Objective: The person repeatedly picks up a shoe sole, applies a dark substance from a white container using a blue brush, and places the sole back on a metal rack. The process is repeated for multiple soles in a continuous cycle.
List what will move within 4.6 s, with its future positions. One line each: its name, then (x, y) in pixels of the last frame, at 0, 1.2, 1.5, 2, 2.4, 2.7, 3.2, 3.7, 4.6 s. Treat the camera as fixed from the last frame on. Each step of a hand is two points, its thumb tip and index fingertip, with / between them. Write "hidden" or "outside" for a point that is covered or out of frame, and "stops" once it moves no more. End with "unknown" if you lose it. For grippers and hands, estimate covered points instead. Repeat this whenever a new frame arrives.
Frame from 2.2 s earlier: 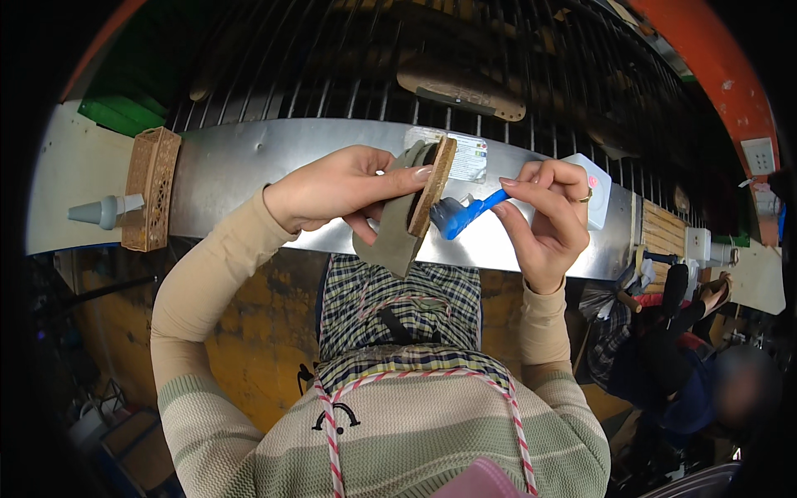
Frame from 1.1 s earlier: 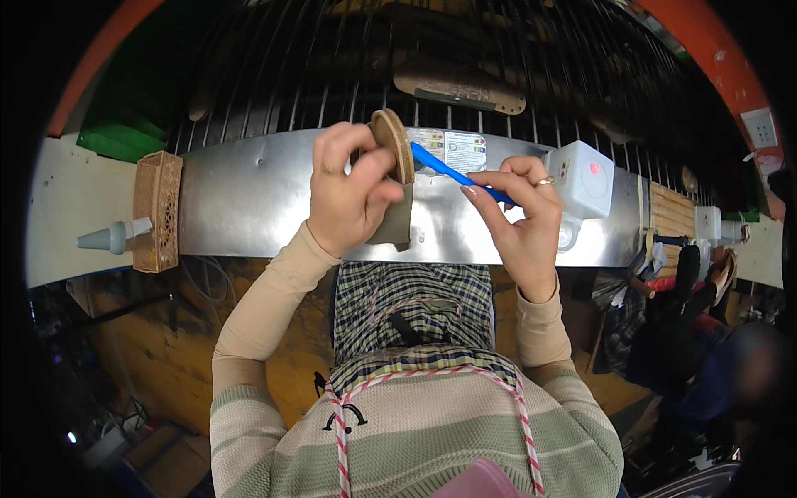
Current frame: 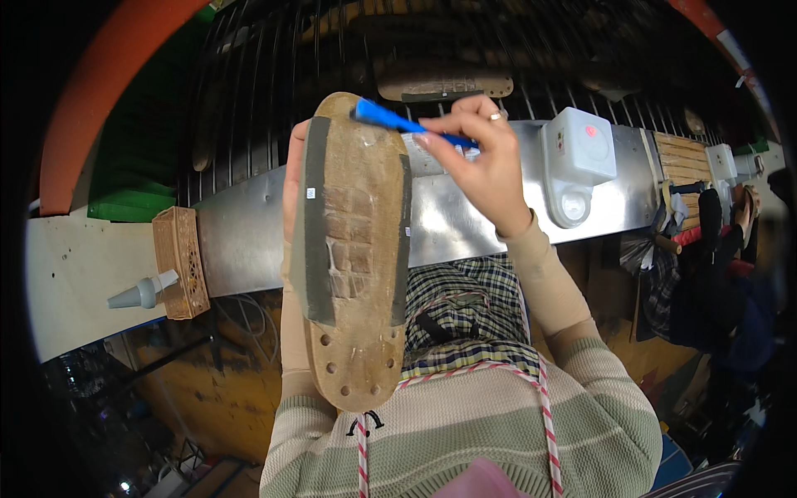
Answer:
cork sandal sole with olive strap: (355, 249) (372, 222) (438, 217) (438, 217) (432, 222) (427, 219) (427, 217) (410, 202) (393, 177)
blue toothbrush-style brush: (413, 127) (589, 232) (522, 161) (471, 141) (475, 121) (478, 145) (474, 126) (478, 189) (459, 190)
left hand: (352, 150)/(350, 123) (351, 127)/(360, 108) (439, 168)/(401, 108) (447, 215)/(406, 113) (444, 217)/(398, 113) (437, 203)/(392, 107) (439, 196)/(395, 102) (425, 178)/(367, 83) (394, 138)/(332, 68)
right hand: (421, 143)/(428, 127) (596, 232)/(587, 241) (532, 174)/(525, 172) (476, 160)/(482, 142) (477, 136)/(488, 112) (479, 157)/(486, 134) (472, 140)/(482, 116) (474, 198)/(481, 173) (462, 206)/(466, 187)

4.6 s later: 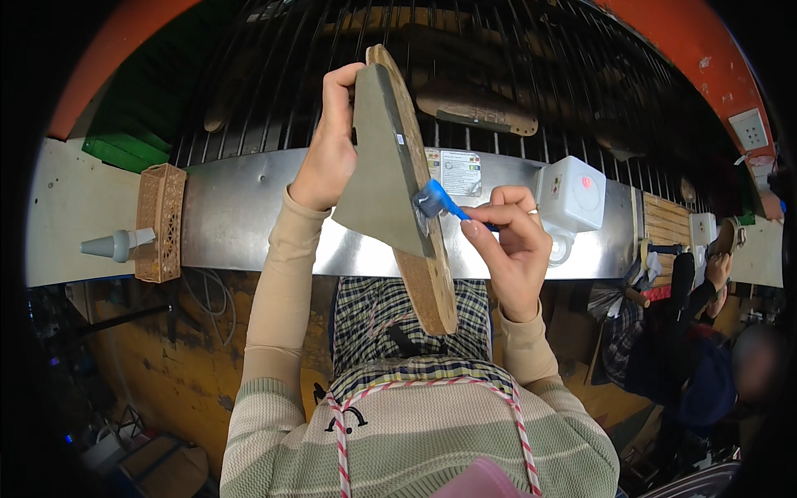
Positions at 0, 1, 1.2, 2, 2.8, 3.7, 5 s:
cork sandal sole with olive strap: (401, 187) (404, 195) (399, 188) (398, 188) (387, 170) (387, 162) (391, 171)
blue toothbrush-style brush: (460, 213) (463, 189) (469, 213) (471, 202) (588, 273) (495, 246) (491, 229)
left hand: (411, 150)/(370, 68) (415, 160)/(372, 72) (408, 152)/(364, 68) (404, 146)/(365, 70) (381, 116)/(360, 73) (384, 123)/(354, 76) (390, 139)/(349, 76)
right hand: (459, 228)/(467, 212) (459, 202)/(471, 180) (465, 224)/(475, 201) (468, 217)/(479, 194) (585, 273)/(595, 275) (496, 263)/(499, 247) (497, 243)/(504, 228)

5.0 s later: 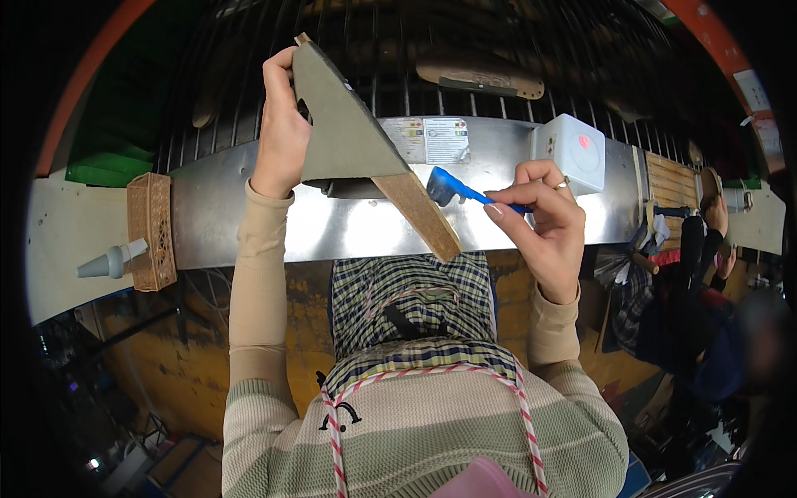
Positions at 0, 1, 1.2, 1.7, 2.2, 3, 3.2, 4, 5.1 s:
cork sandal sole with olive strap: (365, 146) (368, 157) (372, 162) (377, 171) (397, 199) (421, 233) (421, 234) (412, 230) (323, 201)
blue toothbrush-style brush: (479, 198) (481, 197) (466, 182) (484, 193) (473, 179) (462, 169) (463, 170) (454, 171) (434, 89)
left hand: (359, 112)/(308, 54) (365, 123)/(320, 68) (366, 129)/(324, 68) (370, 132)/(346, 94) (399, 174)/(398, 151) (429, 230)/(452, 219) (417, 239)/(452, 231) (407, 237)/(444, 235) (340, 109)/(354, 75)
right hand: (487, 214)/(493, 196) (472, 211)/(476, 190) (468, 202)/(471, 180) (475, 210)/(478, 187) (465, 199)/(468, 168) (461, 185)/(462, 156) (460, 185)/(462, 154) (458, 184)/(458, 153) (449, 111)/(464, 107)

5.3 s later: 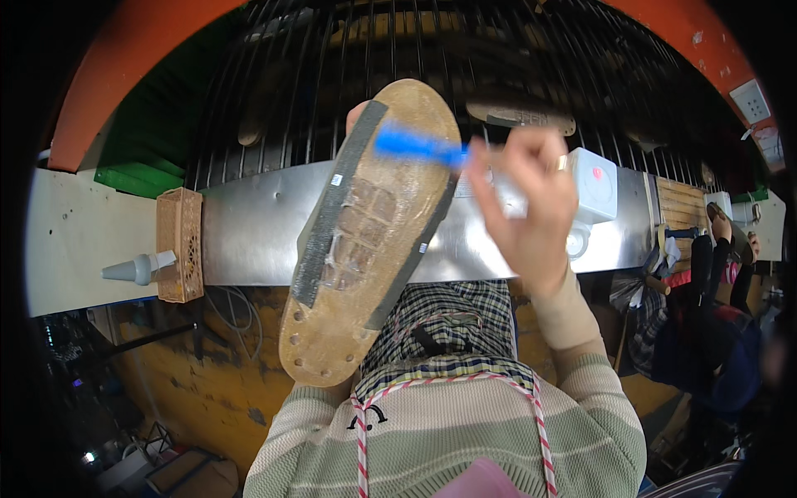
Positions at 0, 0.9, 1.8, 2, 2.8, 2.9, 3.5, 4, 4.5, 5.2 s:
cork sandal sole with olive strap: (369, 230) (359, 209) (361, 203) (362, 203) (356, 191) (348, 201) (332, 217) (392, 64) (364, 56) hidden
blue toothbrush-style brush: (451, 152) (412, 267) (442, 219) (441, 201) (414, 276) (424, 199) (420, 97) (544, 106) (545, 142) (530, 153)
left hand: (385, 137)/(392, 103) (345, 111)/(333, 75) (341, 109)/(326, 71) (341, 110)/(333, 72) (328, 105)/(322, 85) (332, 122)/(331, 101) (350, 156)/(361, 136) (373, 69)/(350, 33) (369, 46)/(346, 32) (341, 101)/(339, 88)
right hand: (469, 162)/(485, 160) (428, 258)/(429, 239) (462, 232)/(466, 221) (456, 213)/(461, 200) (426, 278)/(426, 254) (432, 211)/(435, 192) (440, 110)/(453, 102) (551, 129)/(555, 130) (550, 155)/(552, 157) (536, 168)/(535, 169)

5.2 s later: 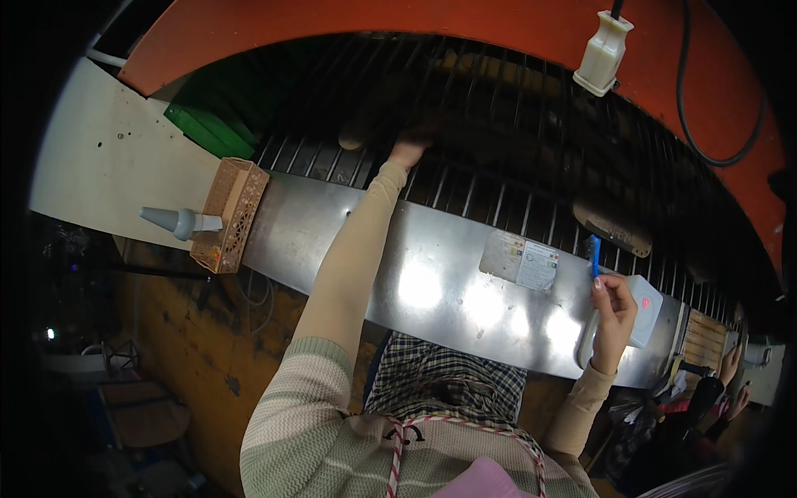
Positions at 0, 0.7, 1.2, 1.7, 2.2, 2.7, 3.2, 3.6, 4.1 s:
blue toothbrush-style brush: (595, 268) (562, 276) (559, 275) (554, 279) (545, 287) (667, 235) (646, 230) (642, 231) (635, 231)
left hand: (435, 140)/(436, 125) (444, 143)/(445, 128) (416, 139)/(406, 124) (413, 141)/(406, 128) (427, 163)/(414, 155) (436, 167)/(431, 163) (444, 170)/(440, 167) stops
right hand: (595, 284)/(594, 283) (565, 292)/(564, 291) (563, 288)/(560, 290) (559, 293)/(555, 291) (545, 294)/(540, 288) (658, 225)/(665, 228) (639, 226)/(645, 226) (633, 229)/(638, 229) (627, 230)/(634, 229)

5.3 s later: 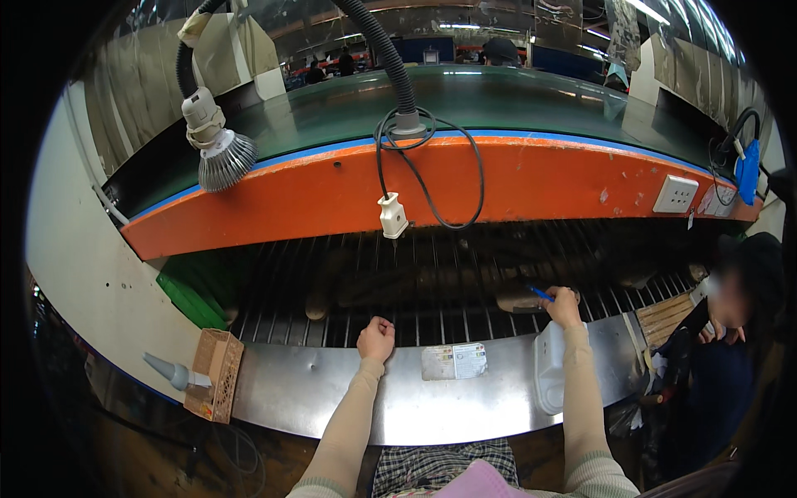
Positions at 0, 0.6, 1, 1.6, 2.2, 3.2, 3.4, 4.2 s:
blue toothbrush-style brush: (547, 296) (548, 298) (550, 293) (551, 294) (535, 293) (534, 289) (533, 296) (511, 374)
left hand: (389, 327)/(387, 326) (390, 325)/(387, 325) (392, 324)/(389, 326) (393, 320)/(389, 329) (430, 336)/(413, 336) (487, 370)/(474, 360) (487, 371)/(473, 363) (470, 364)/(470, 363)
right hand: (541, 302)/(547, 297) (543, 301)/(548, 296) (545, 299)/(551, 295) (548, 299)/(553, 294) (537, 296)/(543, 292) (535, 291)/(541, 288) (538, 301)/(543, 298) (515, 376)/(517, 374)

